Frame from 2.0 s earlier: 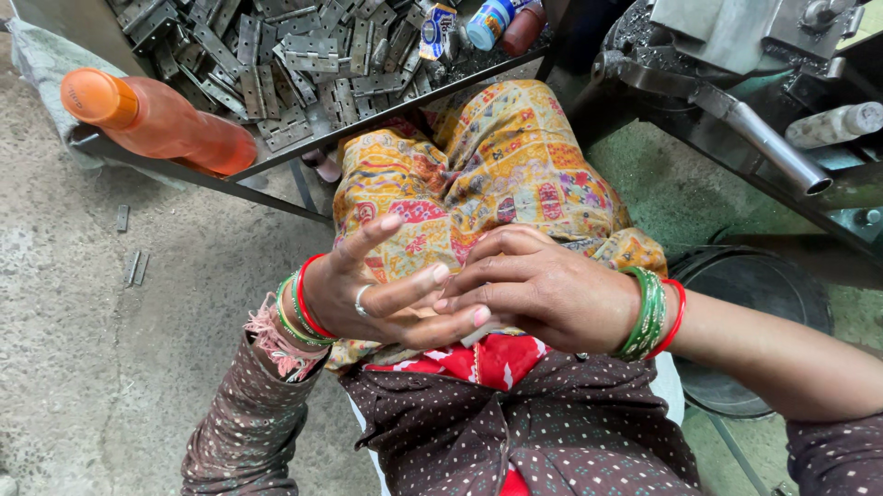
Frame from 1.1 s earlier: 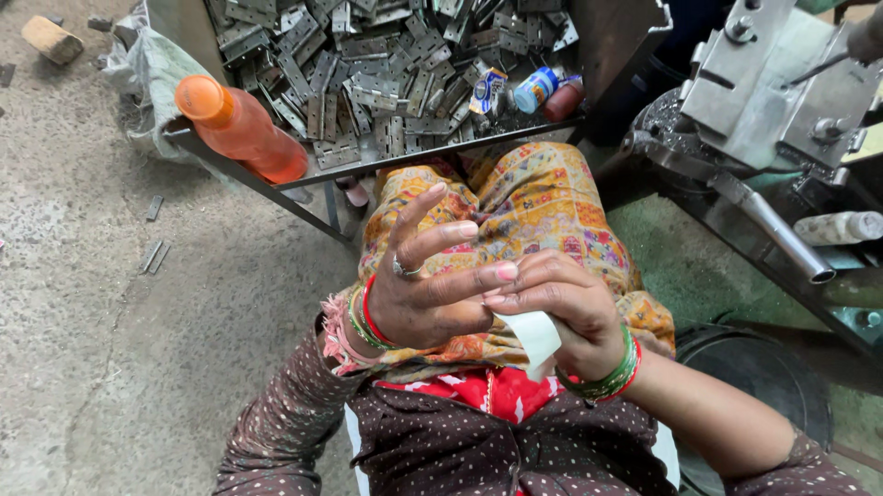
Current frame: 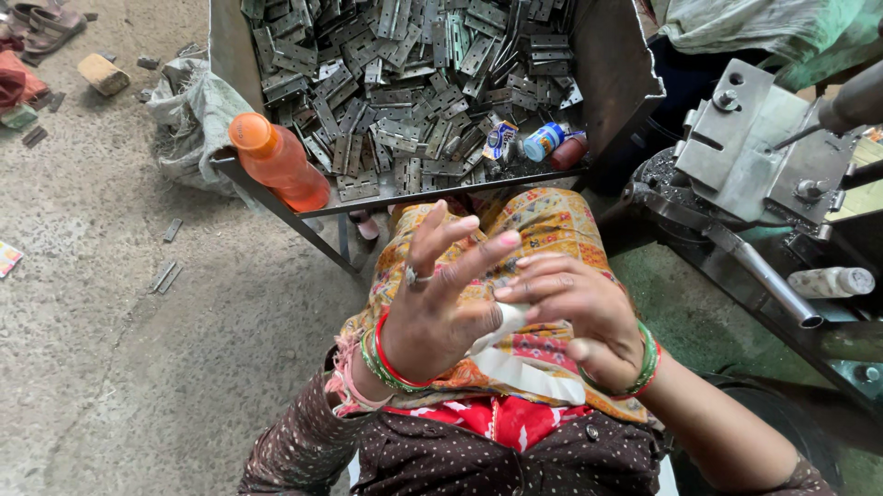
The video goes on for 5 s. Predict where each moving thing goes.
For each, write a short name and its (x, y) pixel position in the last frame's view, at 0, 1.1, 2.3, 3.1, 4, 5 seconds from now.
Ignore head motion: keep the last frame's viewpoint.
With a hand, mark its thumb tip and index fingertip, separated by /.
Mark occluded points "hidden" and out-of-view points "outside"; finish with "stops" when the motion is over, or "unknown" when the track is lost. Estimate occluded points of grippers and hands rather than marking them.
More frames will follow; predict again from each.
white tape strip: (508, 366) (472, 318) (484, 351) (459, 314) (443, 294) (472, 320)
left hand: (510, 321)/(493, 312) (517, 361)/(513, 329) (484, 393)/(487, 374) (461, 362)/(455, 346) (474, 334)/(472, 307) (487, 384)/(494, 357)
right hand: (558, 346)/(536, 323) (511, 354)/(496, 330) (503, 373)/(495, 380) (498, 298)/(467, 267) (491, 320)/(486, 300) (518, 373)/(511, 360)

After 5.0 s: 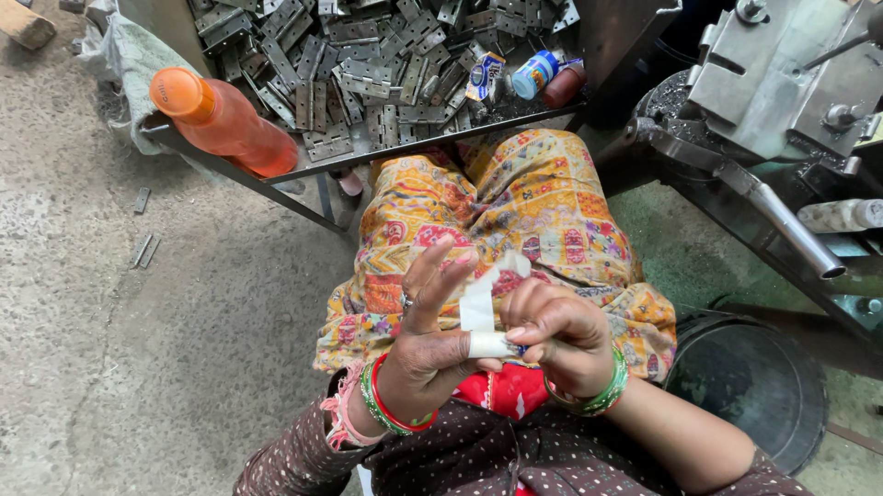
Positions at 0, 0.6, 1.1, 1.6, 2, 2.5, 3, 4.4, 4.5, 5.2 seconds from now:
white tape strip: (479, 303) (468, 300) (504, 300) (498, 300) (511, 283) (522, 280) (495, 265) (497, 216) (502, 209) (489, 290)
left hand: (500, 371)/(506, 344) (485, 374)/(488, 360) (482, 365)/(486, 356) (488, 372)/(494, 342) (489, 333)/(490, 305) (490, 307)/(480, 289) (482, 279)/(469, 267) (452, 225)/(454, 210) (446, 226)/(449, 213) (467, 331)/(462, 306)
right hand: (533, 359)/(524, 344) (484, 309)/(439, 288) (500, 331)/(503, 316) (506, 313)/(488, 305) (509, 306)/(502, 290) (521, 295)/(512, 279) (507, 277)/(504, 271) (481, 252)/(473, 236) (477, 253)/(465, 236) (480, 331)/(489, 294)

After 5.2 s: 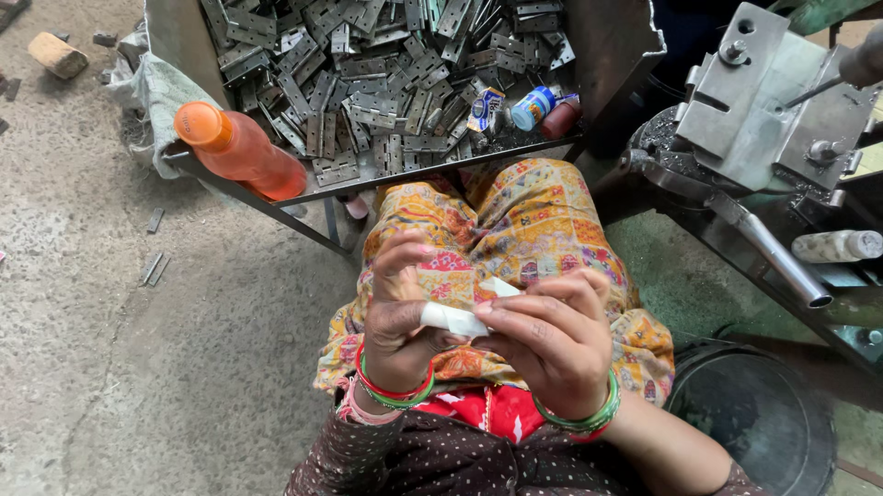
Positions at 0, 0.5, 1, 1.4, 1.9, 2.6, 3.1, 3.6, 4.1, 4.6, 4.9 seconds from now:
white tape strip: (486, 306) (491, 307) (466, 301) (470, 266) (476, 277) (474, 252) (492, 257) (491, 268) (575, 263) (529, 235) (520, 231)
left hand: (464, 344)/(460, 320) (472, 348)/(460, 320) (469, 350)/(460, 342) (473, 330)/(462, 317) (466, 319)/(456, 304) (457, 303)/(454, 292) (460, 312)/(459, 301) (464, 315)/(454, 299) (454, 321)/(457, 310) (455, 323)/(455, 316) (461, 324)/(458, 314)
right hand: (477, 345)/(486, 309) (494, 331)/(498, 303) (480, 316)/(480, 329) (492, 299)/(482, 307) (483, 312)/(472, 302) (485, 306)/(475, 283) (481, 313)/(483, 305) (487, 305)/(475, 285) (473, 305)/(468, 284) (469, 315)/(469, 300) (471, 310)/(472, 297)

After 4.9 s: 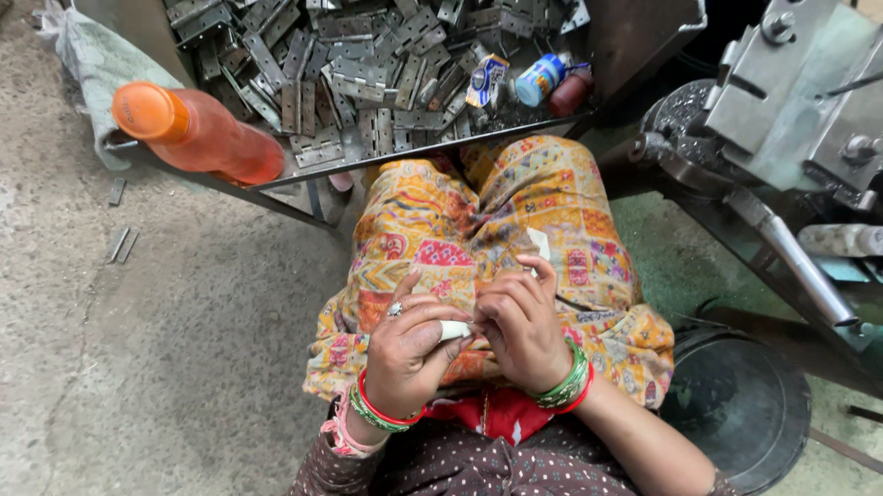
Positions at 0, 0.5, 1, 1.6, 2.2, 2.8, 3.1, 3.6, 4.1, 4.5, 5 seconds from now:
white tape strip: (538, 245) (624, 189) (613, 161) (625, 219) (602, 232) stops
left hand: (467, 340)/(464, 330) (421, 268)/(421, 254) (426, 267)/(423, 251) (408, 258)/(419, 242) (439, 301)/(473, 264) (435, 323)/(473, 258) (485, 376)/(494, 314) (511, 381)/(491, 335) (522, 403)/(520, 338) (516, 406)/(525, 310) (421, 347)/(479, 261)
right hand: (476, 321)/(478, 311) (547, 230)/(561, 233) (560, 198)/(573, 192) (533, 253)/(543, 209) (466, 308)/(470, 259) (556, 295)/(505, 244) (562, 322)/(514, 295) (522, 335)/(515, 315) (582, 353)/(523, 300) (575, 300)/(534, 311) (587, 261)/(494, 242)

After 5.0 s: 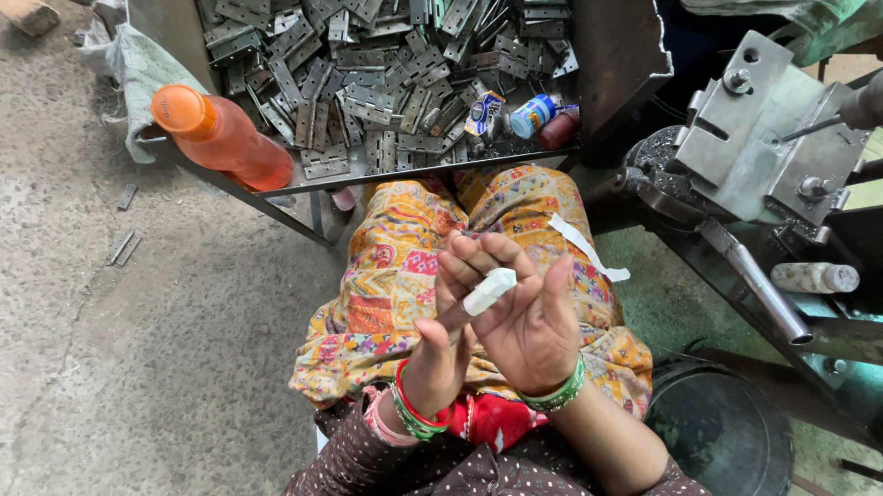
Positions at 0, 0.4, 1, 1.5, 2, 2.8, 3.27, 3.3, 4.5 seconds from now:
left hand: (420, 327)/(476, 260) (418, 297)/(500, 263) (393, 291)/(490, 278) (395, 283)/(497, 276) (412, 311)/(492, 277) (491, 375)/(511, 297) (519, 383)/(515, 307) (519, 382)/(516, 307) (507, 361)/(497, 309)
right hand: (570, 260)/(490, 241) (537, 263)/(500, 286) (498, 302)/(473, 244) (494, 310)/(495, 247) (540, 279)/(518, 301) (567, 282)/(515, 273) (525, 270)/(508, 271) (525, 270)/(508, 269) (538, 284)/(488, 300)

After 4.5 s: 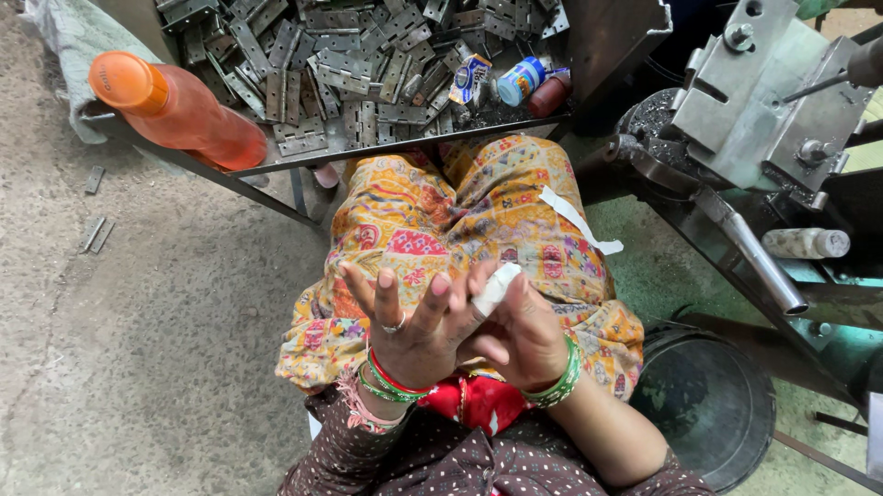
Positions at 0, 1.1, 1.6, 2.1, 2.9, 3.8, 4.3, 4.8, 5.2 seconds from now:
white tape strip: (575, 219) (564, 215) (561, 209) (521, 264) (509, 237) (496, 278) (480, 247) (474, 259) (493, 271)
left hand: (497, 347)/(485, 294) (405, 262)/(448, 234) (409, 237)/(470, 219) (469, 260)/(515, 222) (487, 289)/(513, 232) (481, 305)/(518, 262) (494, 298)/(500, 279) (475, 322)/(477, 311) (474, 314)/(470, 306)
right hand: (528, 267)/(476, 286) (572, 198)/(572, 186) (557, 190)/(565, 183) (532, 239)/(545, 213) (521, 242)/(537, 214) (508, 285)/(503, 253) (503, 289)/(506, 260) (497, 295)/(486, 295) (489, 314)/(483, 300)

